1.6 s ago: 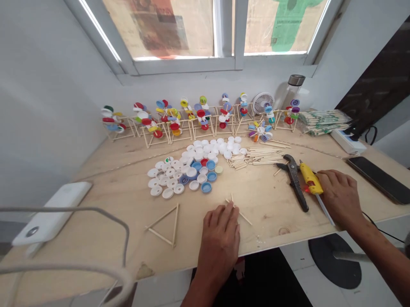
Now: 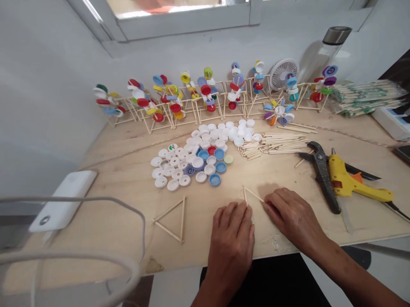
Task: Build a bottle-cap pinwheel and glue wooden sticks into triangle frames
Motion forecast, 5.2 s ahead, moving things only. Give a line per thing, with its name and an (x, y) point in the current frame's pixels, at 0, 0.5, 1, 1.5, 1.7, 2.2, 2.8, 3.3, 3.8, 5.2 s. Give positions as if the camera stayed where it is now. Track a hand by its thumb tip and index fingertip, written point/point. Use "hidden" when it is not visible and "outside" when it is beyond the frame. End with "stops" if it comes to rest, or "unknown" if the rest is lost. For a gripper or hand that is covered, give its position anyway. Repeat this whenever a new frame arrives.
short wooden stick: (258, 197) (258, 198) (258, 199) (262, 201) (262, 202) (262, 201) (262, 200) (261, 200) (262, 201) (266, 209)
left hand: (249, 226)/(254, 212) (248, 226)/(254, 211) (245, 227)/(254, 212) (244, 225)/(246, 215) (246, 225)/(249, 214) (244, 221)/(249, 211) (243, 219)/(248, 210) (242, 218)/(247, 209) (242, 218)/(248, 210) (231, 232)/(239, 235)
right hand: (266, 202)/(268, 207) (266, 202)/(267, 207) (267, 204)/(269, 210) (268, 208)/(269, 211) (270, 208)/(266, 207) (271, 208)/(261, 198) (269, 209)/(260, 200) (268, 209)/(260, 201) (269, 209)/(260, 201) (309, 189)/(305, 188)

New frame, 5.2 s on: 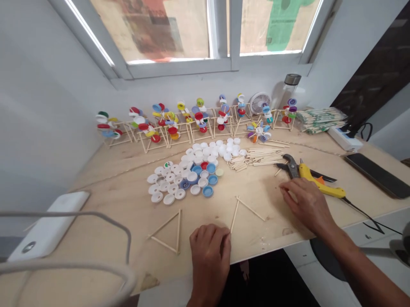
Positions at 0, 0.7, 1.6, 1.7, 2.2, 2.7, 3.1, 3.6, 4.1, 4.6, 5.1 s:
short wooden stick: hidden hidden (240, 251) (244, 247) (242, 226) (241, 225) (244, 223) (248, 223) stops
left hand: (223, 236)/(230, 237) (226, 237)/(230, 239) (234, 257)/(237, 259) (234, 255)/(237, 254) (227, 237)/(233, 232) (228, 235)/(234, 235) stops
right hand: (282, 190)/(280, 190) (270, 175)/(274, 178) (252, 249)/(249, 252) (257, 245)/(253, 247) (254, 225)/(254, 230) (253, 221)/(252, 228) (258, 218)/(255, 219) (271, 218)/(267, 218) (268, 219)/(267, 222) (268, 220)/(267, 218) (267, 220)/(265, 220)

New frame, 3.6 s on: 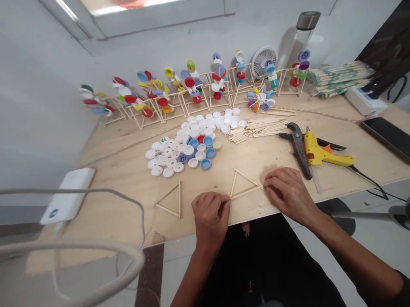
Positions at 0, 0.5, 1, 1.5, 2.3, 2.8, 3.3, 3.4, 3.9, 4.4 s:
left hand: (226, 202)/(230, 203) (227, 202)/(230, 203) (227, 202)/(230, 203) (227, 201)/(231, 203) (225, 203)/(230, 202) (226, 202)/(231, 200) (226, 202)/(231, 201) (226, 203)/(231, 201) (230, 204)/(234, 202) (243, 197)/(246, 197)
right hand: (268, 187)/(265, 188) (266, 188)/(265, 191) (266, 189)/(264, 187) (265, 189)/(262, 189) (265, 190)/(263, 188) (265, 190)/(262, 189) (266, 190)/(262, 188) (267, 190)/(262, 187) (294, 180)/(289, 173) (326, 161)/(320, 149)

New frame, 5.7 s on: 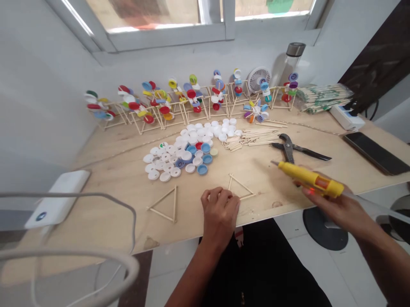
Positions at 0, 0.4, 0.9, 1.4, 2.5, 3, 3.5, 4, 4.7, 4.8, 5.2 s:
yellow hot glue gun: (310, 172) (301, 200) (287, 205) (285, 204) (285, 203) (286, 204) (311, 206) (272, 219) (253, 217) stops
short wooden stick: (242, 198) (239, 193) (240, 193) (239, 192) (239, 192) (239, 192) (239, 191) (236, 188) stops
left hand: (238, 200)/(239, 204) (234, 196)/(237, 198) (235, 195)/(237, 198) (234, 194)/(236, 198) (233, 194)/(236, 198) (234, 194)/(236, 198) (233, 195)/(236, 197) (232, 191)/(234, 193) stops

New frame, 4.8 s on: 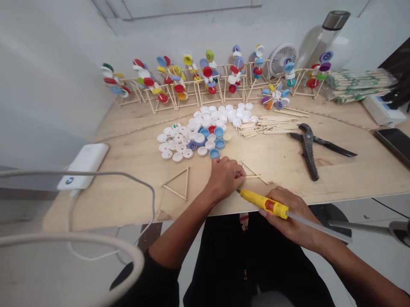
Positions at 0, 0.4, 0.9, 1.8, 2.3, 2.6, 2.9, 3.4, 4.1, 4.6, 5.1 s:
yellow hot glue gun: (266, 204) (264, 203) (264, 202) (265, 201) (273, 211) (336, 202) (346, 160) (330, 150) (326, 154) stops
short wooden stick: (247, 177) (248, 176) (248, 176) (248, 176) (243, 173) (236, 166) (232, 182) (238, 192) (258, 205) (248, 191) (246, 186)
left hand: (242, 177)/(244, 181) (242, 177)/(244, 181) (242, 178)/(244, 181) (242, 178)/(244, 181) (241, 175)/(243, 178) (231, 171)/(231, 173) (228, 186)/(228, 188) (233, 196)/(234, 197) (252, 209)/(256, 213) (227, 197)/(231, 194) (230, 193)/(234, 192)
right hand: (261, 210)/(269, 212) (260, 209)/(270, 211) (260, 208)/(271, 212) (261, 208)/(270, 210) (271, 217)/(269, 213) (312, 201)/(308, 192) (333, 162)/(340, 155) (333, 155)/(334, 151) (271, 208)/(262, 208) (268, 191)/(262, 191) (260, 185)/(255, 186)

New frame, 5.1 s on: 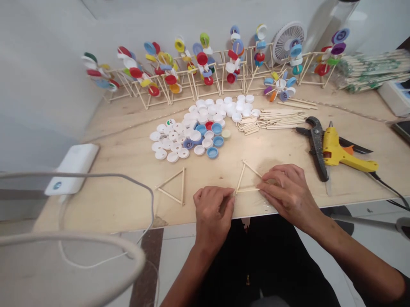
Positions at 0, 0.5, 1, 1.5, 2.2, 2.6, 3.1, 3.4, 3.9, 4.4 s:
short wooden stick: (249, 189) (249, 189) (249, 189) (250, 189) (252, 189) (257, 189) (260, 186) stops
left hand: (231, 198)/(235, 197) (232, 196)/(237, 197) (230, 195)/(237, 193) (233, 194)/(239, 193) (235, 194)/(240, 190) (252, 191)/(254, 191) stops
right hand: (264, 188)/(258, 190) (265, 187)/(259, 190) (265, 187)/(260, 189) (265, 186)/(260, 189) (266, 186)/(261, 188) (265, 187)/(260, 188) (286, 184)/(277, 182) (283, 184)/(273, 183) (280, 188)/(272, 184) (278, 187)/(272, 184)

